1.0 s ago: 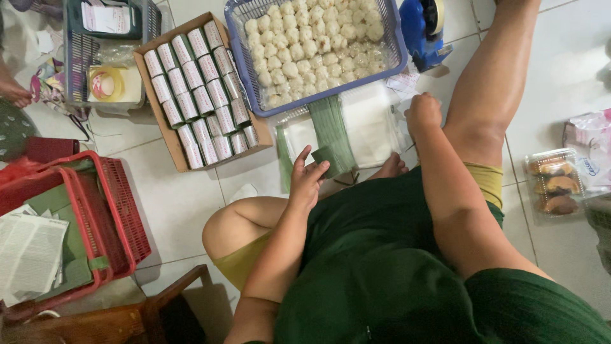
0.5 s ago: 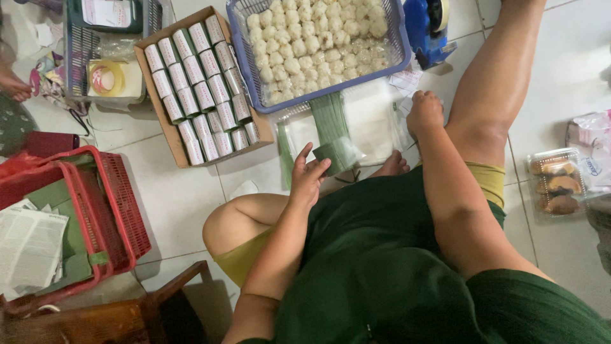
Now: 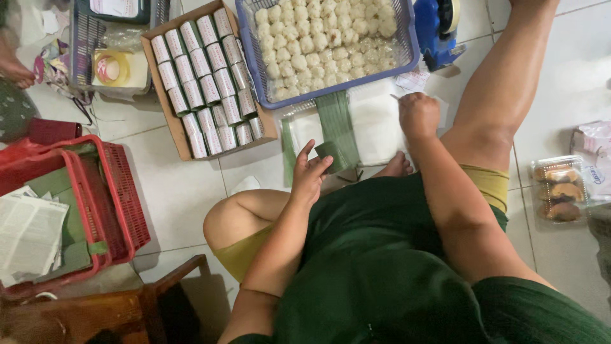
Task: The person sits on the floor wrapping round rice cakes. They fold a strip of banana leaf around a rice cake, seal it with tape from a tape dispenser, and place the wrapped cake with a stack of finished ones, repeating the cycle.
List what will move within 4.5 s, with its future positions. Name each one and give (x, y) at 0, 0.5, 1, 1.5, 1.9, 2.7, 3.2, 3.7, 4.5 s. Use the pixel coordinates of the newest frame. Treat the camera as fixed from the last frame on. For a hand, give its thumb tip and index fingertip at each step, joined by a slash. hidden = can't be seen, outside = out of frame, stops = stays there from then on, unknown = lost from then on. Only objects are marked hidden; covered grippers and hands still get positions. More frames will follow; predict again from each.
banana-leaf-wrapped rice cake: (331, 156) (327, 152) (326, 151) (325, 151) (332, 148) (330, 146) (329, 143) (328, 144) (341, 159)
white label with red print: hidden (378, 123) (373, 126) (377, 119) (343, 143) (331, 143) (331, 142) (329, 143) (343, 162)
left hand: (328, 159)/(314, 141) (322, 155)/(309, 137) (321, 154)/(307, 137) (321, 154)/(306, 137) (325, 153)/(311, 134) (331, 152)/(307, 130) (331, 151)/(308, 130) (330, 151)/(307, 131) (339, 159)/(336, 147)
right hand: (401, 100)/(404, 103) (376, 129)/(380, 110) (370, 132)/(379, 129) (384, 113)/(387, 114) (350, 141)/(350, 142) (342, 150)/(348, 146) (340, 149)/(344, 148) (338, 152)/(342, 151) (351, 141)/(348, 123)

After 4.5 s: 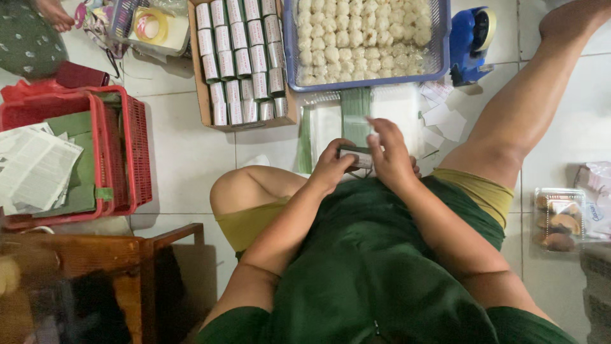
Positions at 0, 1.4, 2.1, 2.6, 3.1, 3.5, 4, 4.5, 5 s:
banana-leaf-wrapped rice cake: (355, 157) (358, 158) (354, 154) (348, 155) (337, 156) (343, 149) (354, 145) stops
white label with red print: (356, 161) (357, 160) hidden hidden hidden hidden hidden (361, 139) (357, 144)
white paper slip: (368, 124) (383, 132) stops
piece of clear tape: hidden hidden hidden hidden hidden (466, 84) (360, 138) hidden hidden
left hand: (353, 157)/(352, 145) (353, 148)/(356, 144) (362, 162)/(359, 149) (351, 160)/(346, 138) (341, 162)/(333, 136) (347, 153)/(337, 124) (356, 150)/(346, 130) (355, 158)/(350, 146) (352, 160)/(354, 149)
right hand: (371, 139)/(371, 121) (372, 179)/(361, 164) (372, 165)/(367, 143) (432, 94)/(452, 74) (480, 66)/(478, 68) (468, 84)/(472, 86) (370, 149)/(374, 116) (385, 149)/(381, 132) (368, 156)/(373, 134)

